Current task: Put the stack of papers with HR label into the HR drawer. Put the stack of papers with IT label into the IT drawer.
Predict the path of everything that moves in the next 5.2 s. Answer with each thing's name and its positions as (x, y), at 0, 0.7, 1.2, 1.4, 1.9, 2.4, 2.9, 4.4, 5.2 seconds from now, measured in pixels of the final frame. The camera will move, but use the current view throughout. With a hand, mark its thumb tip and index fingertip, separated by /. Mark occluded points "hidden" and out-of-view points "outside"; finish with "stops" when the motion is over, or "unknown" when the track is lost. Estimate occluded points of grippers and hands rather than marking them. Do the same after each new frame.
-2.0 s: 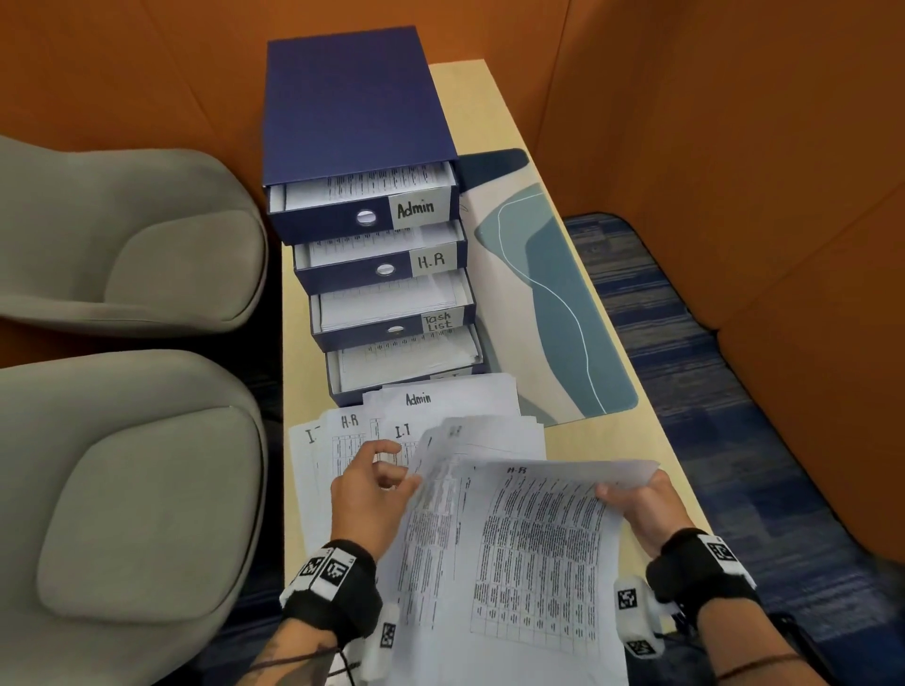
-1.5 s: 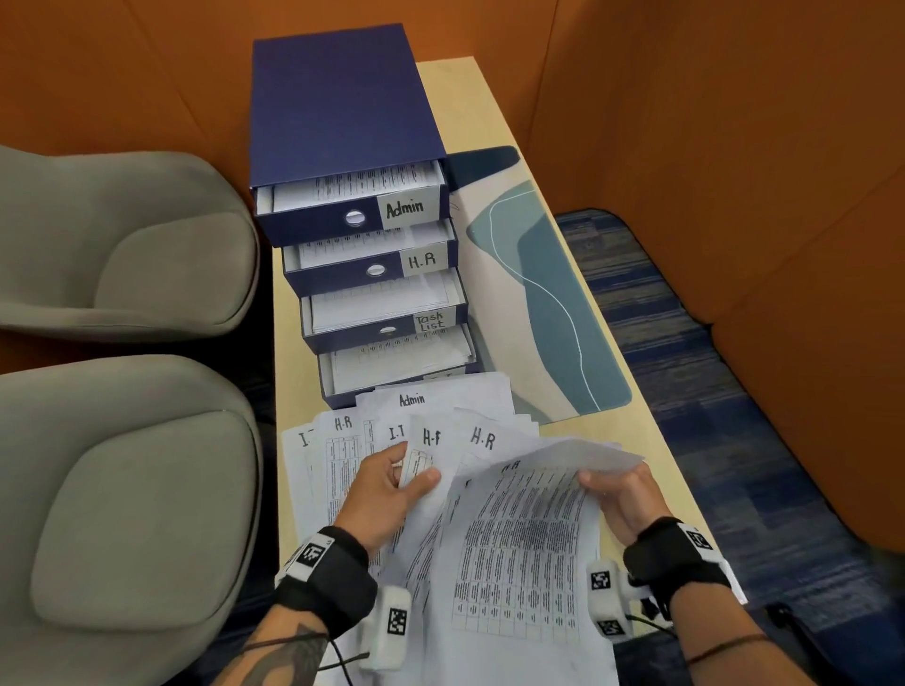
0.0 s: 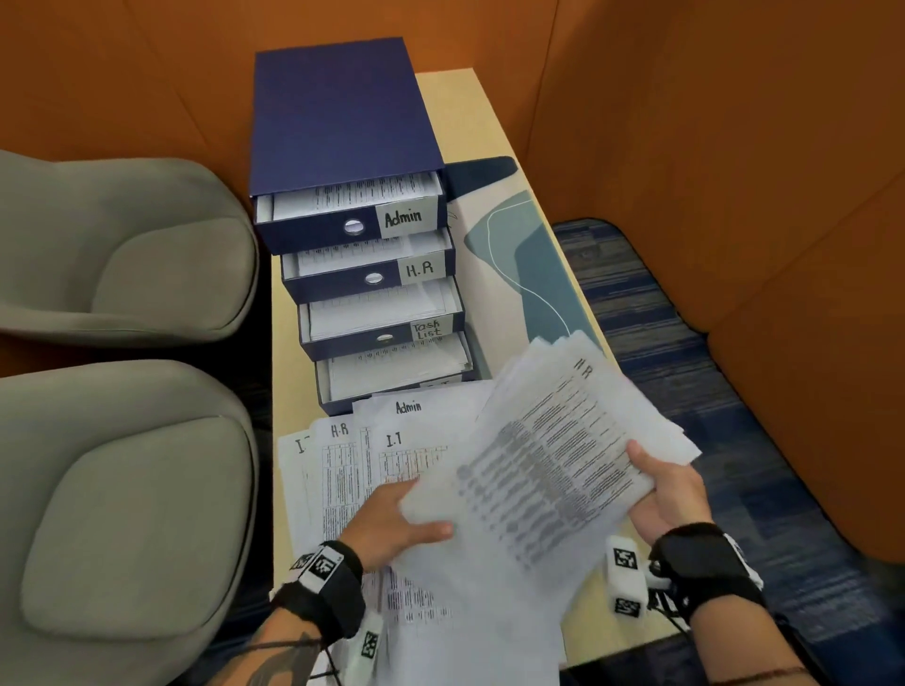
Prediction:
stack of papers labeled HR: (544, 474) (548, 452) (546, 438) (535, 422) (517, 441) (504, 434) (493, 415) (365, 276) (368, 251)
left hand: (454, 527)/(446, 497) (439, 439)/(435, 442) (443, 483)/(422, 454) (437, 490)/(418, 467) (430, 521)/(405, 506) (444, 491)/(416, 479) (414, 459)/(400, 457) (281, 283)/(323, 297) (329, 255)/(336, 250)
right hand: (627, 449)/(626, 433) (627, 452)/(602, 424) (638, 433)/(639, 396) (624, 397)/(614, 375) (598, 411)/(602, 396) (577, 426)/(574, 407) (571, 357)/(572, 335) (441, 302)/(430, 283) (484, 347)/(477, 346)

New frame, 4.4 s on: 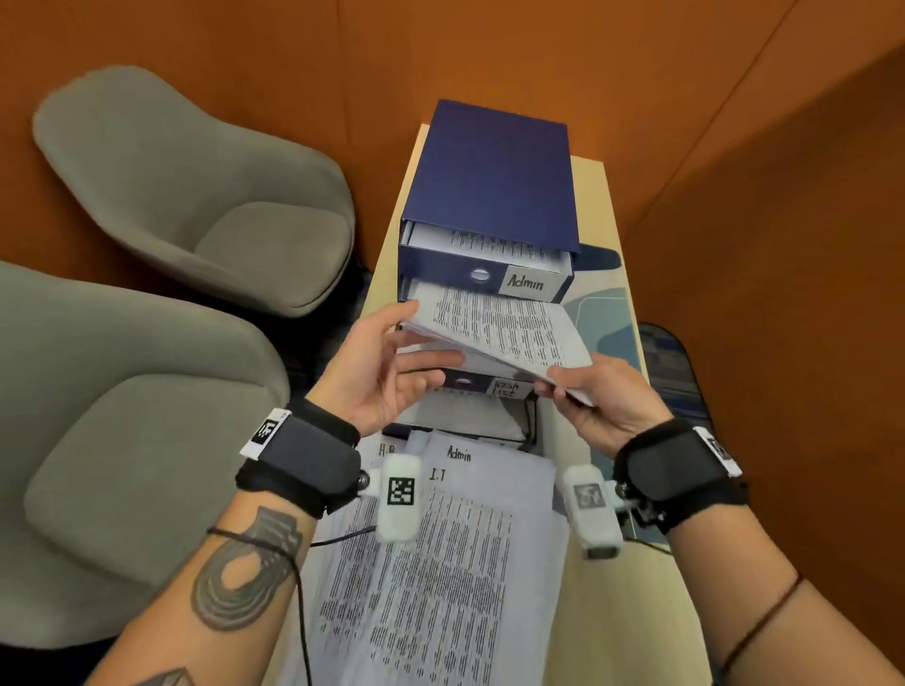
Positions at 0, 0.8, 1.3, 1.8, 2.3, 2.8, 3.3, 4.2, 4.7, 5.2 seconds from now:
stack of papers labeled HR: (495, 331) (490, 306) stops
stack of papers labeled IT: (445, 580) (445, 580) (470, 598) (498, 615) (545, 617) (568, 627) (586, 630) (588, 617) (561, 641) (584, 633)
left hand: (425, 313)/(450, 336) (453, 294)/(456, 290) (419, 517)/(408, 513) (433, 560)/(429, 547) (445, 517)/(431, 513) (461, 520)/(427, 509) (471, 543)/(474, 542) (433, 531)/(418, 526) (463, 564)/(428, 534) (413, 555)/(399, 563)
right hand: (550, 379)/(541, 356) (567, 432)/(558, 428) (528, 548)/(553, 536) (572, 568)/(571, 538) (624, 591)/(619, 572) (629, 585)/(635, 567) (641, 577)/(640, 562) (644, 574)/(656, 555) (612, 581)/(615, 574) (640, 588)/(645, 581)

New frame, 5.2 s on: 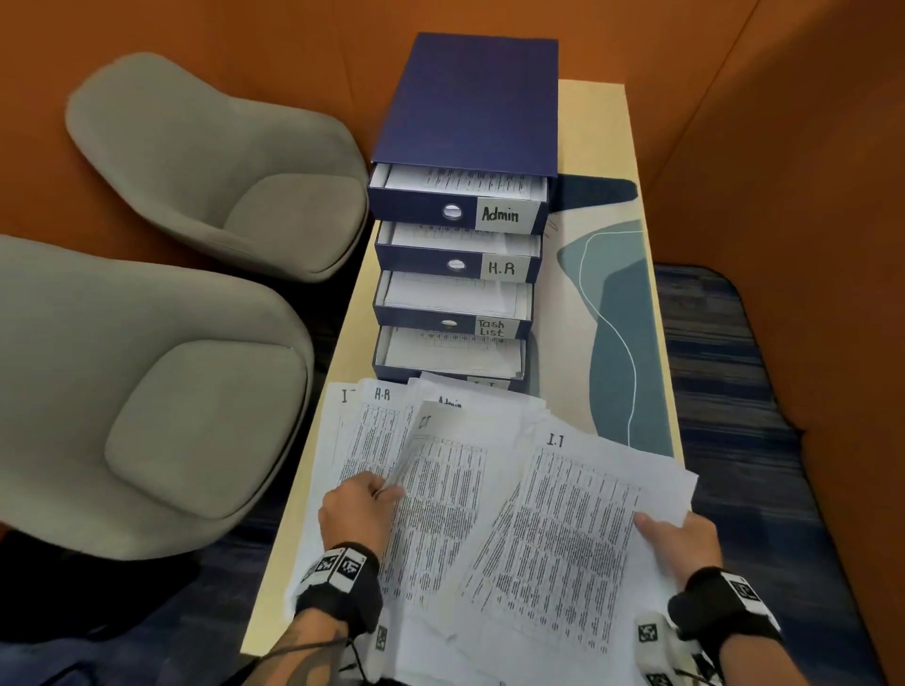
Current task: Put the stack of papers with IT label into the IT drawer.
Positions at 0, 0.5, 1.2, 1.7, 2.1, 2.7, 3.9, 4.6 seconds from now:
stack of papers labeled IT: (559, 552) (563, 552) (558, 577) (563, 557) (572, 556) (575, 567) (554, 576) (548, 579)
left hand: (401, 483)/(389, 490) (473, 494)/(461, 485) (506, 487)/(480, 476) (499, 493)/(479, 481) (496, 485)/(477, 503) (530, 514)/(514, 456) (473, 498)/(436, 467) (506, 477)/(469, 412)
right hand: (635, 518)/(642, 512) (626, 508)/(621, 485) (631, 507)/(626, 489) (619, 493)/(622, 481) (641, 492)/(641, 476) (624, 487)/(616, 465) (612, 506)/(603, 480) (597, 494)/(593, 479)

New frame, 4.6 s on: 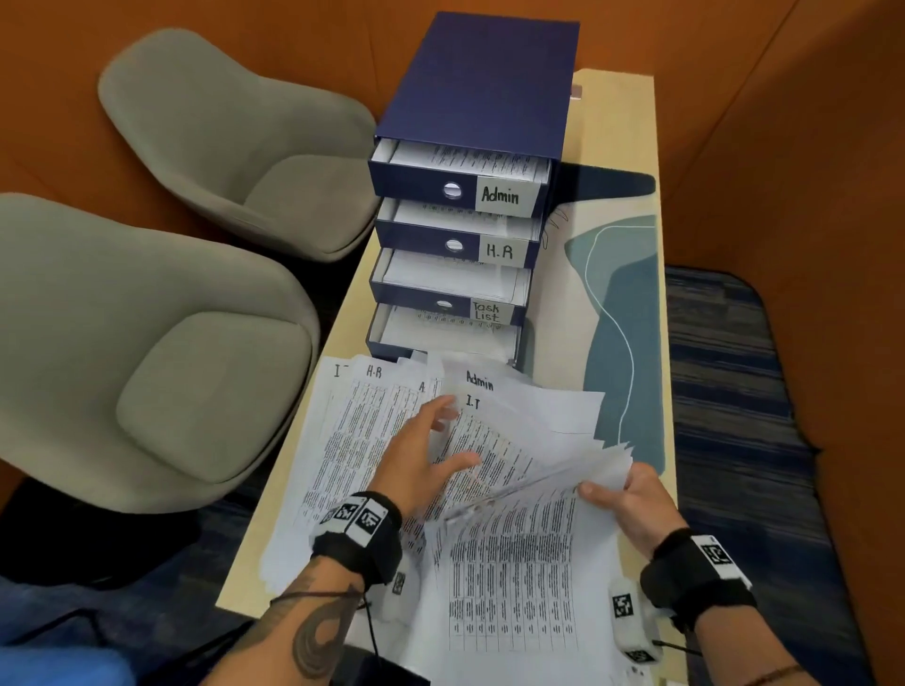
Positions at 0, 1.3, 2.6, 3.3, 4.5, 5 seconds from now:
stack of papers labeled IT: (520, 566) (539, 558) (544, 543) (562, 455) (546, 466) (546, 464)
left hand: (483, 458)/(454, 392) (495, 453)/(488, 467) (480, 430)/(477, 444) (466, 508)/(443, 459) (465, 470)/(441, 436) (470, 472)/(451, 443)
right hand: (578, 486)/(576, 470) (604, 492)/(599, 470) (610, 482)/(612, 454) (666, 447)/(643, 429) (642, 499)/(655, 474) (624, 494)/(633, 475)

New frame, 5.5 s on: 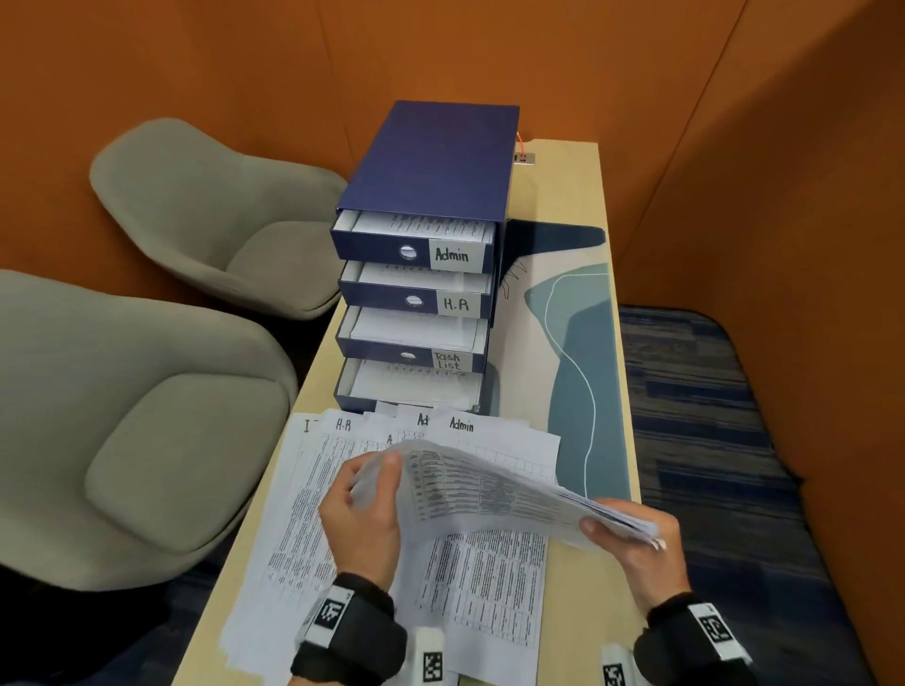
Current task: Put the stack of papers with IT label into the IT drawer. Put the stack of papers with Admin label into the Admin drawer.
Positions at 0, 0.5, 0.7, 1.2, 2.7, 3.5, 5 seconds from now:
stack of papers labeled IT: (495, 495) (521, 518) (524, 523) (530, 507) (403, 477) (397, 425) (407, 385)
stack of papers labeled Admin: (478, 573) (478, 573) (478, 573) (478, 573) (478, 573) (478, 573) (456, 547)
left hand: (395, 455)/(390, 460) (363, 456)/(376, 476) (366, 459)/(386, 470) (468, 480)/(411, 408) (346, 459)/(356, 486) (340, 419)/(344, 436) (431, 521)/(413, 489)
right hand: (583, 529)/(586, 514) (605, 536)/(607, 522) (600, 539)/(597, 523) (609, 494)/(600, 481) (453, 480)/(453, 467) (455, 452)/(455, 443) (518, 497)/(556, 483)

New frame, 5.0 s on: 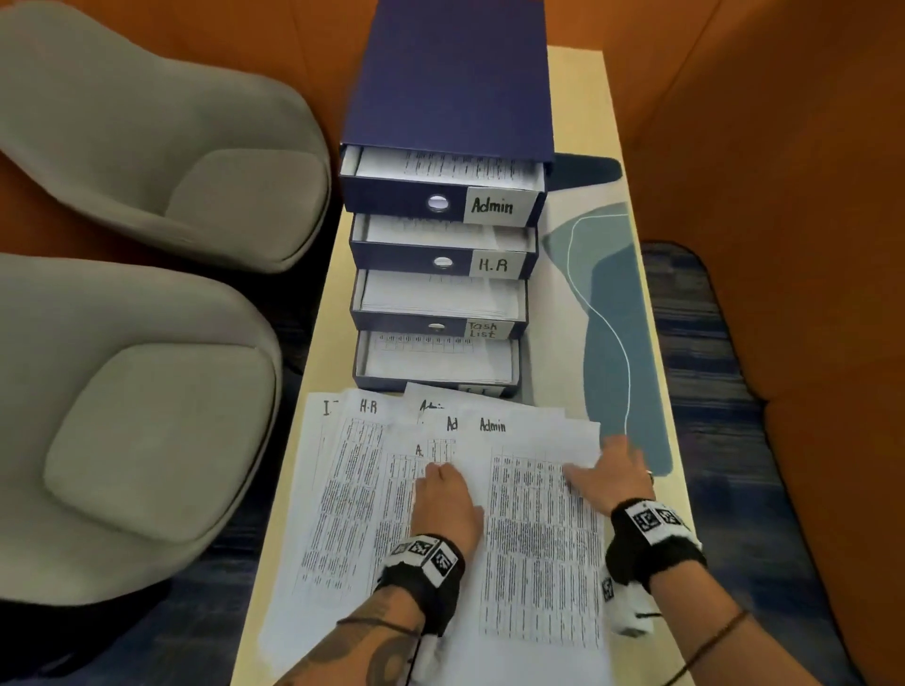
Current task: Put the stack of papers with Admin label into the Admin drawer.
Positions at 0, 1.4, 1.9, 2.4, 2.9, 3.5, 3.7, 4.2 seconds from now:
stack of papers labeled Admin: (534, 545) (577, 564) (570, 565) (565, 566) (569, 573) (551, 575) stops
left hand: (478, 501)/(451, 468) (510, 522)/(492, 532) (501, 436)/(516, 456) (512, 468)/(514, 462) (502, 505)/(460, 532) (456, 471)/(478, 465) (457, 461)/(475, 444) (508, 469)/(492, 496)
right hand: (567, 470)/(601, 450) (631, 511)/(638, 496) (627, 508)/(624, 493) (625, 507)/(622, 490) (624, 495)/(642, 469) (646, 476)/(645, 463) (653, 474)/(648, 457) (647, 470)/(652, 457)

